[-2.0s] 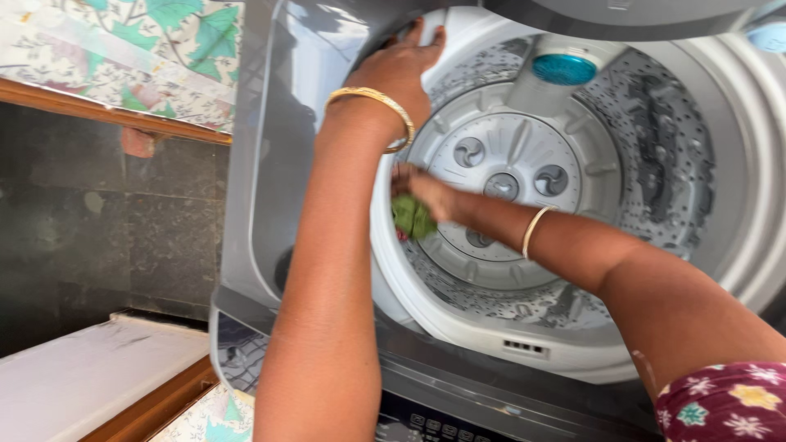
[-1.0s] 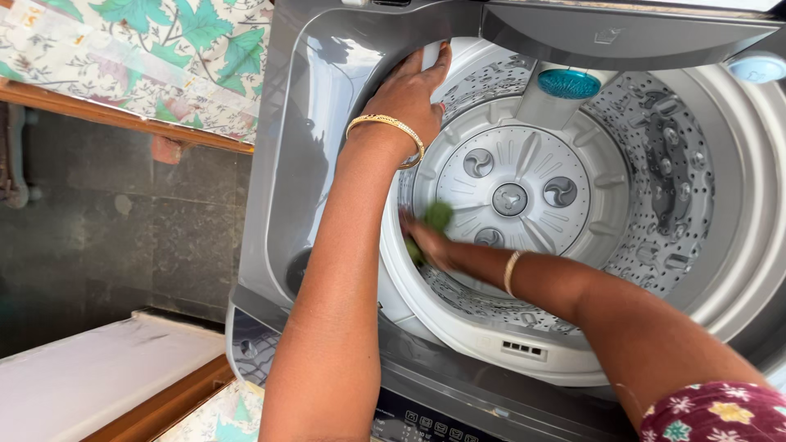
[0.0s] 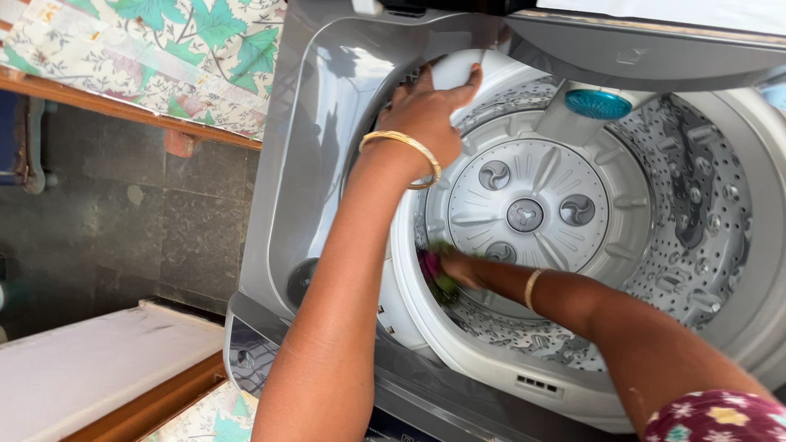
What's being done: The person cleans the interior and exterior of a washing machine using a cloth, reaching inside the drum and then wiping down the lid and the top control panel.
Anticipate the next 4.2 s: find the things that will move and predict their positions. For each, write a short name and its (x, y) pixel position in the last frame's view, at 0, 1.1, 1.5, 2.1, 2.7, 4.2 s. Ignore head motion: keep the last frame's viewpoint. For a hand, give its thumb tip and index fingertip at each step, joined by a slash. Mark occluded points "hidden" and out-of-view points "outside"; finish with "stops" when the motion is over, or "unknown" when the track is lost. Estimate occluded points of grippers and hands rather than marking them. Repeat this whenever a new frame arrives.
green and pink cloth: (437, 271) (446, 222) (483, 280) (568, 264) (524, 264) (524, 263)
left hand: (446, 131)/(481, 72) (450, 145)/(491, 69) (455, 126)/(477, 84) (445, 146)/(454, 123) (497, 132)/(485, 99) (507, 151)/(490, 69)
right hand: (438, 269)/(435, 257) (427, 202)/(419, 204) (488, 292)/(487, 292) (563, 285)/(558, 279) (512, 275)/(503, 247) (545, 278)/(529, 269)

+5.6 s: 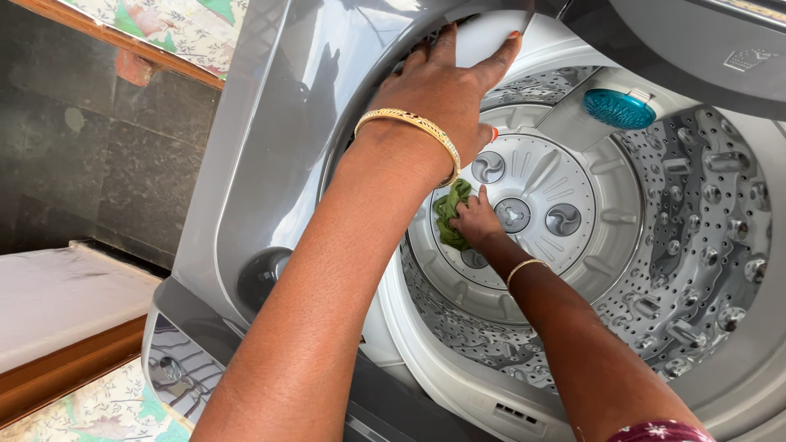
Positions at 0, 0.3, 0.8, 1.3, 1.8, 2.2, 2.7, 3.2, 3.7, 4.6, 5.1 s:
green and pink cloth: (451, 214) (451, 215) (466, 203) (503, 263) (549, 210) (547, 246) (502, 259) (561, 254) (473, 264) (559, 249) (522, 165)
left hand: (488, 135)/(520, 35) (480, 129)/(521, 36) (495, 140)/(515, 39) (488, 122)/(513, 27) (501, 125)/(492, 68) (496, 103)/(471, 85) (477, 104)/(443, 120) (469, 107)/(439, 116) (488, 117)/(462, 117) (497, 110)/(474, 76) (493, 128)/(501, 44)
right hand: (465, 226)/(457, 225) (463, 221)/(460, 221) (477, 214)/(474, 208) (507, 247)/(495, 239) (544, 238)/(534, 223) (559, 276)/(554, 260) (521, 275)/(514, 267) (585, 244)/(590, 229) (485, 276)/(491, 263) (551, 289)/(554, 277) (524, 179)/(538, 174)

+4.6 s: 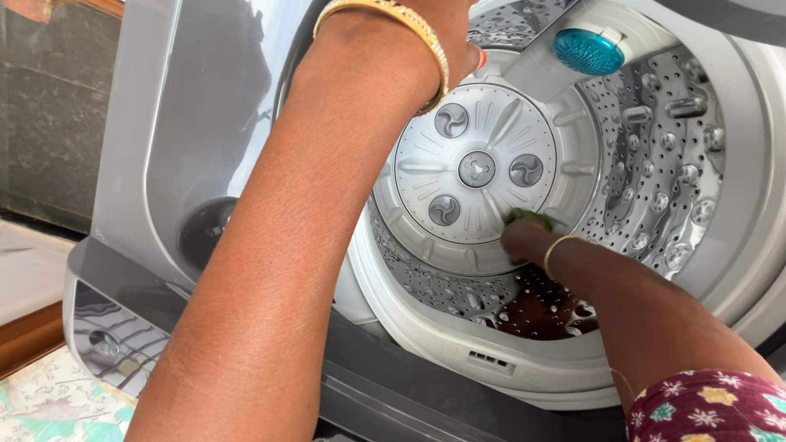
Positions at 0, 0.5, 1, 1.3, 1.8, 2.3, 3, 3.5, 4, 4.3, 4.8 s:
green and pink cloth: (526, 219) (493, 133) (480, 110) (497, 111) (489, 119) (497, 135) (503, 119) (535, 129) (526, 132) (520, 147) (480, 160)
left hand: (473, 53)/(449, 16) (469, 75)/outside (469, 73)/outside (494, 93)/outside (496, 106)/outside (495, 106)/outside (483, 95)/outside (487, 86)/outside (489, 98)/outside (484, 106)/outside (486, 98)/outside
right hand: (517, 257)/(520, 246) (494, 147)/(508, 143) (486, 145)/(489, 121) (482, 151)/(496, 129) (485, 139)/(504, 132) (518, 134)/(525, 139) (515, 132)/(512, 119) (548, 136)/(559, 135) (519, 153)/(522, 127) (521, 161)/(526, 148) (490, 151)/(492, 150)

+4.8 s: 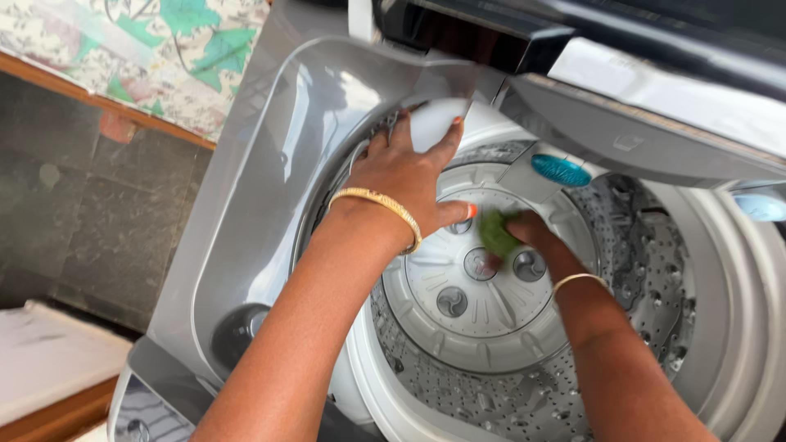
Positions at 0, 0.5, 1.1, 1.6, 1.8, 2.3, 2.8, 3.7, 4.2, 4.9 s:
green and pink cloth: (495, 235) (457, 171) (460, 176) (503, 169) (485, 160) (497, 179) (495, 187) (470, 192) hidden hidden
left hand: (471, 217)/(458, 122) (472, 211)/(456, 114) (474, 210)/(462, 110) (471, 206)/(466, 113) (472, 209)/(466, 114) (467, 209)/(465, 115) (477, 216)/(462, 111) (466, 220)/(455, 116) (470, 218)/(459, 114) (465, 198)/(467, 116)
right hand: (502, 226)/(505, 224) (468, 169)/(463, 164) (474, 184)/(463, 180) (516, 175)/(503, 166) (489, 165)/(474, 160) (496, 185)/(504, 178) (476, 220)/(490, 193) (442, 200)/(449, 192) (428, 217)/(431, 219) (377, 231)/(378, 215)

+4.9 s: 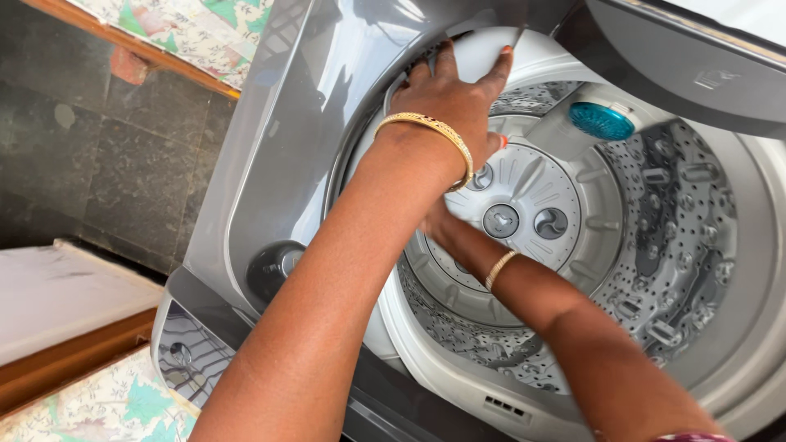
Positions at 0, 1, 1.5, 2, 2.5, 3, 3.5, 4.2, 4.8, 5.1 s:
green and pink cloth: hidden hidden (517, 135) (478, 142) (419, 214) (501, 123) (444, 95) (444, 139) (430, 183) (390, 279)
left hand: (501, 144)/(509, 52) (511, 145)/(507, 64) (475, 167)/(512, 72) (474, 167)/(509, 69) (471, 175)/(505, 74) (425, 158)/(405, 141) (391, 272)/(375, 235) (401, 248)/(388, 227) (515, 115)/(485, 95) (517, 101)/(477, 73)
right hand: (394, 183)/(395, 168) (389, 194)/(384, 186) (522, 124)/(534, 121) (481, 134)/(472, 132) (424, 196)/(425, 175) (514, 162)/(532, 122) (448, 134)/(434, 107) (434, 167)/(441, 143) (449, 148)/(459, 132) (406, 290)/(384, 253)

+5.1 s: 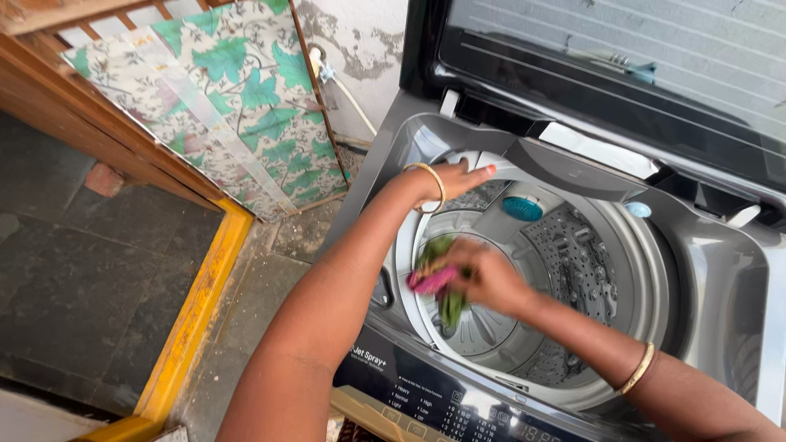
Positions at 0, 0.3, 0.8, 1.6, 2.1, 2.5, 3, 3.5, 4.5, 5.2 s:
green and pink cloth: (438, 279) (436, 241) (437, 236) (417, 244) (450, 226) (421, 224) (464, 245) (434, 257) (436, 272) (439, 292)
left hand: (491, 174)/(460, 163) (497, 178)/(462, 162) (469, 172)/(440, 188) (480, 159)/(451, 179) (479, 160)/(447, 182) (484, 155)/(450, 171) (484, 180)/(441, 186) (448, 181)/(450, 183) (457, 165)/(459, 169) (438, 211)/(429, 194)
right hand: (449, 284)/(433, 263) (440, 258)/(424, 238) (443, 256)/(431, 232) (435, 266)/(426, 260) (469, 236)/(445, 216) (440, 251)/(426, 248) (483, 258)/(454, 247) (424, 299)/(434, 288) (421, 304)/(437, 297) (423, 279)/(435, 264)

